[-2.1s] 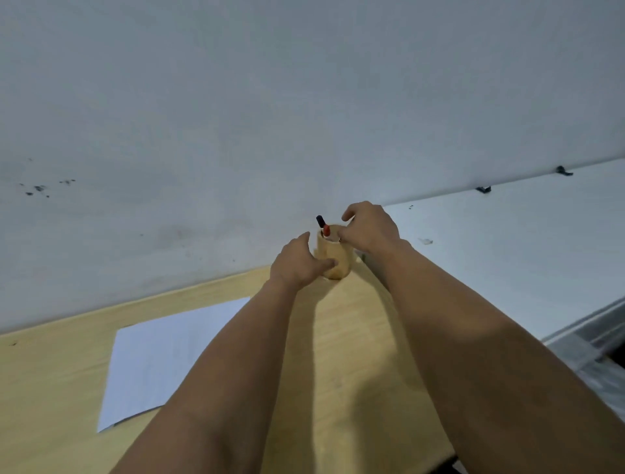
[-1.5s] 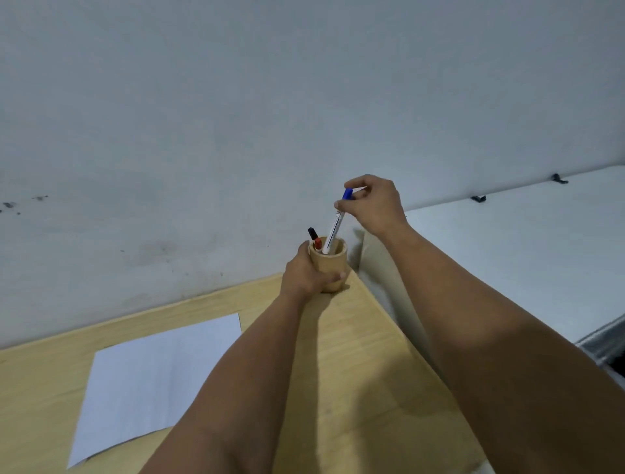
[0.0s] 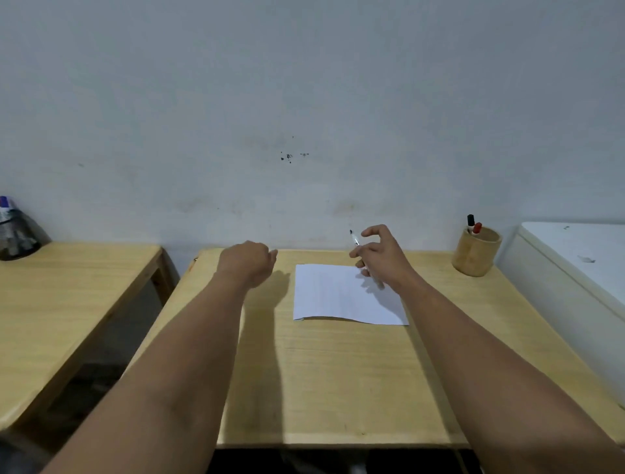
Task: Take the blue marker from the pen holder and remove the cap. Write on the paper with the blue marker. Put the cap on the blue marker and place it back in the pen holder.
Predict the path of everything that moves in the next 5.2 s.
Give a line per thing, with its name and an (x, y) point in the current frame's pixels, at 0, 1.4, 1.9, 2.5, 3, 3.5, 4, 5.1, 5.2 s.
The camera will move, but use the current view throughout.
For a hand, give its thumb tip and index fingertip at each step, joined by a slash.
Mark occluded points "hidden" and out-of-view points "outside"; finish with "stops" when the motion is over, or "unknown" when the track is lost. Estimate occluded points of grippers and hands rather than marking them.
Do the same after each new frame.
blue marker with white barrel: (362, 252) (349, 287) (327, 266) (323, 267) (323, 266) (336, 245) (327, 248) (505, 209) (500, 214)
blue marker cap: hidden (271, 279) (271, 279) (271, 279) (271, 279) (272, 280) (294, 238) (522, 179) (517, 185)
left hand: (273, 247)/(259, 265) (312, 322)/(307, 299) (311, 322)/(306, 295) (307, 321)/(283, 289) (308, 321)/(284, 288) (278, 278)/(279, 276) (294, 231)/(295, 233) (468, 242)/(446, 218) (478, 254)/(449, 224)
right hand: (361, 251)/(362, 240) (332, 275)/(328, 266) (304, 251)/(307, 268) (304, 265)/(306, 277) (304, 267)/(306, 277) (306, 239)/(314, 250) (325, 246)/(326, 236) (517, 194)/(524, 189) (513, 196)/(520, 192)

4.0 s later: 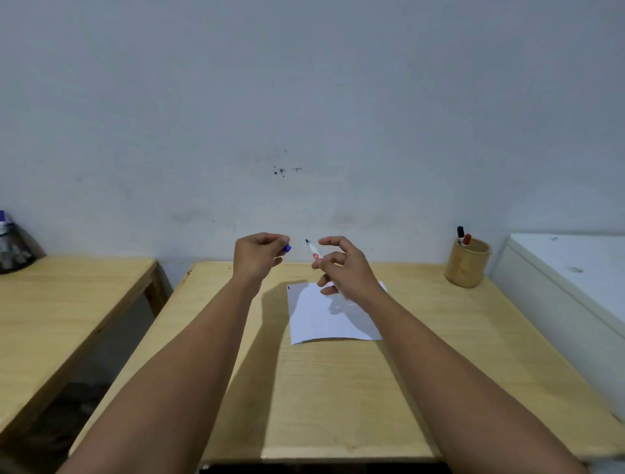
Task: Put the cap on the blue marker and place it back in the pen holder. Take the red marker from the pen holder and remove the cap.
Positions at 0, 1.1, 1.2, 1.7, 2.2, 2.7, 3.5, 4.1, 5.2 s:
blue marker with white barrel: (319, 259) (495, 219) (490, 225) (467, 247) stops
blue marker cap: (286, 249) (508, 191) (505, 196) (467, 235) stops
red marker with white barrel: (465, 245) (465, 245) (465, 245) (476, 232) (489, 217) (372, 267) (308, 261) (348, 244) (326, 261)
red marker cap: (467, 238) (467, 238) (467, 238) (467, 238) (505, 185) (347, 242) (295, 257) hidden (276, 292)
left hand: (285, 242)/(287, 244) (458, 253)/(436, 229) (468, 265)/(440, 235) (476, 268)/(463, 255) (450, 246)/(439, 234) (354, 214)/(340, 248) (300, 239)/(287, 271) (258, 257)/(239, 277) (303, 326)/(282, 310)
right hand: (316, 256)/(318, 247) (503, 205)/(509, 200) (499, 208)/(506, 204) (461, 235)/(466, 241) (499, 188)/(496, 188) (350, 248)/(346, 250) (301, 269)/(300, 263) (342, 241)/(347, 237) (307, 252)/(307, 266)

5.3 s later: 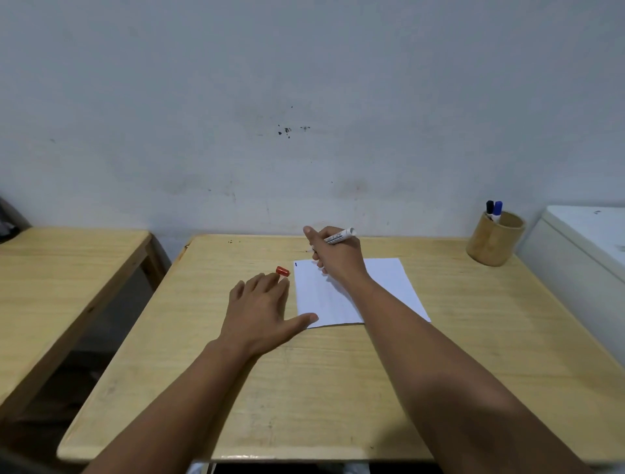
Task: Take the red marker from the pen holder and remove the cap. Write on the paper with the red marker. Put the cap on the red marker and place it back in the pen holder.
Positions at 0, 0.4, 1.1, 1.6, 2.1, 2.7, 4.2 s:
red marker with white barrel: (335, 238) (326, 250) (322, 250) (330, 243) (367, 224) (380, 228) (455, 231)
red marker cap: (282, 271) (282, 271) (282, 271) (282, 271) (278, 256) (335, 211) (446, 211)
left hand: (313, 314)/(286, 296) (313, 316)/(282, 276) (313, 318)/(282, 275) (298, 285)/(282, 274) (285, 254)/(290, 250) (331, 204)/(336, 203) (450, 203)/(455, 207)
right hand: (308, 228)/(314, 249) (307, 249)/(310, 259) (303, 254)/(306, 266) (305, 239)/(314, 253) (361, 239)/(347, 218) (394, 246)/(379, 214) (465, 239)/(464, 226)

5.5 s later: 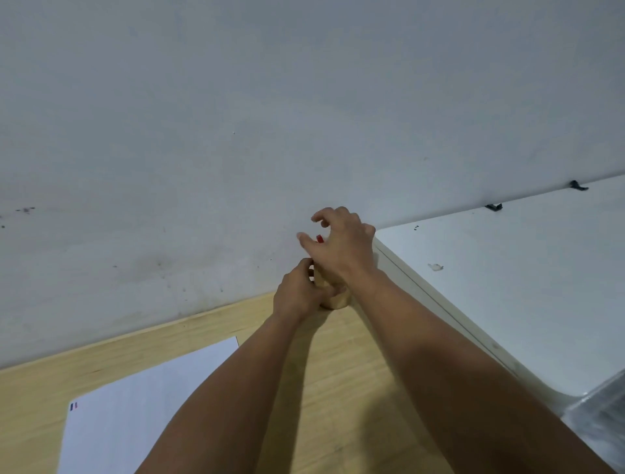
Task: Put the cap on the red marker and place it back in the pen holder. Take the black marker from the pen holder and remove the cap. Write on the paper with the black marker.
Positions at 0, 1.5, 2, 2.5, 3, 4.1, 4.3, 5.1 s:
black marker with white barrel: hidden (34, 391) (106, 332) (136, 314) (165, 322) (111, 372) (107, 374) (120, 365)
left hand: (346, 288)/(322, 266) outside outside (37, 402)/(18, 412) (29, 455)/(6, 449) outside/(20, 440) outside/(21, 440) outside/(22, 453)
right hand: (301, 234)/(311, 224) outside/(14, 395) (97, 344)/(94, 333) (123, 314)/(104, 303) (134, 304)/(123, 331) (85, 385)/(89, 401) (84, 386)/(80, 408) (92, 374)/(86, 393)

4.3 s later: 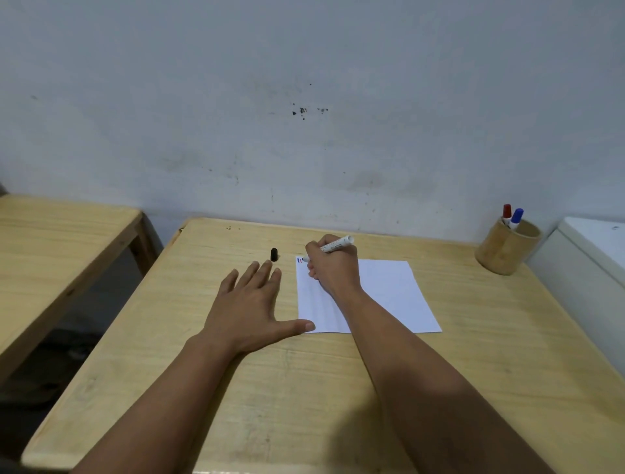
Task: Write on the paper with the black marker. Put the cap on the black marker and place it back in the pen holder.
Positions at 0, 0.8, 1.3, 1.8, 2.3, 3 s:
black marker with white barrel: (330, 247) (338, 244) (345, 230) (361, 217) (385, 211) (496, 218)
black marker cap: (274, 254) (274, 254) (273, 245) (332, 195) (370, 195) (492, 198)
left hand: (311, 320)/(278, 266) (308, 306)/(280, 273) (276, 248)/(277, 243) (327, 186)/(329, 185) (365, 186)/(368, 188) (495, 205)/(485, 187)
right hand: (313, 249)/(316, 261) (317, 243)/(320, 253) (319, 232)/(324, 229) (359, 219)/(361, 205) (384, 220)/(382, 209) (492, 218)/(491, 210)

